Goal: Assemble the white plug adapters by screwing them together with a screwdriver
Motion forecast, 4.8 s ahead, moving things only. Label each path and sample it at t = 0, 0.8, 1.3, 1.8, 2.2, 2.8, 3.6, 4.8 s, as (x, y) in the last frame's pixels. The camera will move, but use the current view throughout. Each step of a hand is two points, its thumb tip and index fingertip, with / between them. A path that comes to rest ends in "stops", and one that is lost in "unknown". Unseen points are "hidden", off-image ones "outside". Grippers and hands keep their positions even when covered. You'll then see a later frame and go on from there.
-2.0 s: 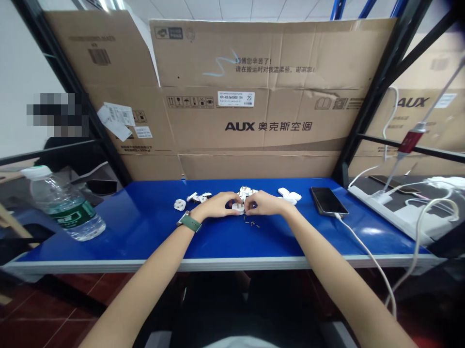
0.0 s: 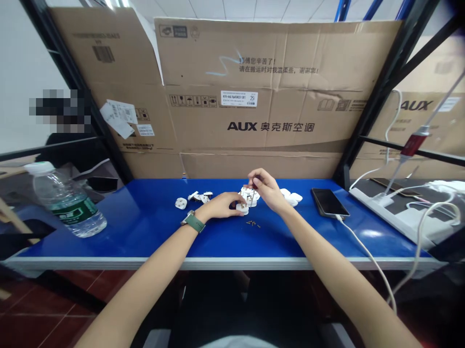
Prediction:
right hand: (253, 179)/(251, 178) (247, 186)/(247, 188) (248, 184)/(248, 187) (247, 185)/(248, 188) (248, 185)/(249, 187) (248, 185)/(248, 188) (247, 187)/(243, 178) (244, 188)/(240, 181)

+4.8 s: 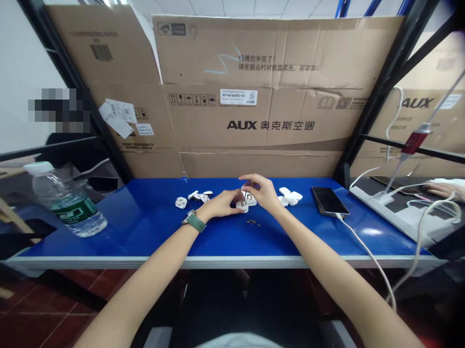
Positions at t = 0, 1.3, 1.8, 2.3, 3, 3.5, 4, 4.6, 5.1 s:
small screwdriver: (246, 191) hidden hidden hidden (275, 200) hidden hidden hidden hidden
white plug adapter: (243, 207) (231, 198) stops
white pronged plug base: hidden hidden hidden (212, 193) (235, 194) (237, 194) (235, 196) (235, 195) (240, 191)
white plug cover: hidden hidden (279, 191) (272, 192) (261, 174) (248, 190) (245, 195) (245, 193) (242, 189)
left hand: (245, 212)/(244, 202) (235, 203)/(231, 193) (210, 187)/(210, 186) (214, 196)/(213, 192) (240, 200)/(241, 189) (243, 198)/(246, 190) (246, 202)/(247, 193) (248, 202)/(247, 191) (246, 192)/(240, 189)
right hand: (244, 187)/(240, 180) (270, 181)/(268, 180) (278, 192)/(278, 188) (273, 195)/(270, 187) (265, 173)/(259, 176) (245, 186)/(251, 193) (244, 184)/(248, 197) (244, 185)/(244, 196) (245, 195)/(244, 190)

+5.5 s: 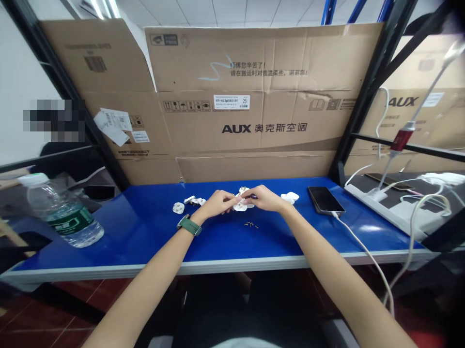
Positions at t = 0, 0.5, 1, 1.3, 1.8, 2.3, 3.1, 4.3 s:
small dark screw: hidden (248, 224) (244, 209) (239, 206) hidden hidden hidden hidden
left hand: (242, 198)/(233, 210) (238, 205)/(224, 218) (238, 218)/(237, 208) (241, 222)/(238, 207) (243, 217)/(239, 211) (244, 218)/(237, 212) (243, 220)/(244, 207) (243, 220)/(241, 210)
right hand: (244, 202)/(239, 202) (248, 224)/(249, 223) (249, 211)/(247, 213) (246, 206)/(240, 206) (243, 209)/(240, 209) (244, 210)/(240, 212) (250, 178)/(255, 189) (239, 192)/(238, 184)

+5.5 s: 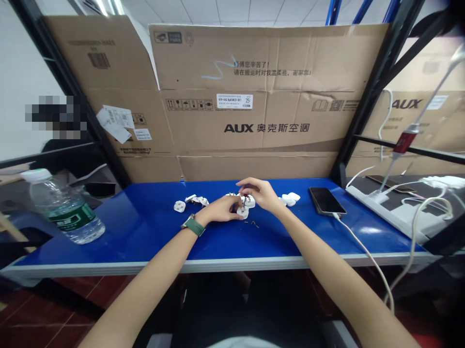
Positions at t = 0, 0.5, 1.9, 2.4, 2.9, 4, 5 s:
small screwdriver: (245, 196) (260, 184) hidden hidden hidden hidden hidden
white pronged plug base: (243, 211) (243, 204) (243, 199) hidden hidden hidden hidden
white plug cover: (243, 215) (244, 207) (243, 203) hidden hidden hidden hidden
white pronged plug base: hidden (204, 201) (208, 198) (236, 199) (238, 206) (239, 197) (252, 210)
white plug cover: hidden hidden (261, 183) (251, 193) (240, 205) (239, 194) (252, 215)
left hand: (244, 219)/(240, 210) (245, 211)/(241, 205) (211, 205)/(210, 197) (239, 210)/(239, 194) (240, 218)/(242, 204) (238, 197)/(243, 200) (245, 209)/(247, 205)
right hand: (245, 191)/(238, 185) (263, 171)/(259, 167) (267, 189)/(257, 179) (252, 199)/(244, 190) (248, 207)/(232, 206) (246, 199)/(233, 190) (251, 197)/(247, 196)

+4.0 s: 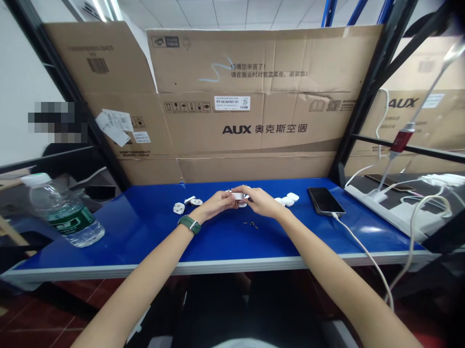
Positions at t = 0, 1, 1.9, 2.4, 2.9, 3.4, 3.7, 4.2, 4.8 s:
white pronged plug base: (238, 198) (251, 211) (245, 211) stops
white plug cover: (238, 195) (250, 216) (246, 215) stops
left hand: (236, 198)/(241, 201) (243, 210)/(245, 206) (246, 218)/(251, 207) (245, 222)/(244, 208) (246, 223)/(246, 206) stops
right hand: (244, 200)/(232, 191) (249, 198)/(245, 197) (249, 205)/(245, 207) (246, 209)/(242, 211) (244, 213)/(241, 214) (253, 179)/(256, 187) (253, 178)/(258, 189) (250, 180)/(257, 191) (249, 181)/(254, 193)

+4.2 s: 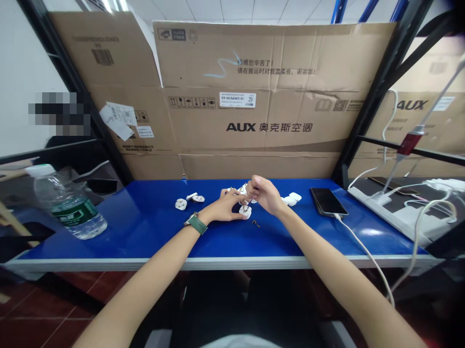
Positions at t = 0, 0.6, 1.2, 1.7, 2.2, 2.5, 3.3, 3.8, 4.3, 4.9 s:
white pronged plug base: (245, 211) (245, 210) (245, 211) (245, 210) (245, 210) (245, 210) (244, 198) stops
white plug cover: (246, 215) (245, 214) (245, 215) (245, 215) (245, 215) (246, 213) (244, 202) stops
white pronged plug base: (198, 198) (198, 198) (198, 198) (198, 198) (198, 198) (198, 198) (198, 198) (201, 197) (203, 197) (227, 202)
left hand: (248, 220)/(252, 203) (248, 219)/(250, 203) (248, 219)/(248, 204) (248, 219)/(247, 207) (248, 219)/(247, 208) (248, 219)/(247, 208) (246, 202)/(248, 191) (209, 200)/(204, 196) (206, 200)/(209, 197) (230, 211)/(230, 197)
right hand: (255, 178)/(261, 190) (253, 179)/(258, 191) (246, 185)/(243, 184) (246, 189)/(239, 181) (244, 192)/(238, 186) (247, 190)/(238, 183) (255, 220)/(255, 218) (253, 220)/(255, 220) (254, 212)/(255, 212) (270, 198)/(272, 197)

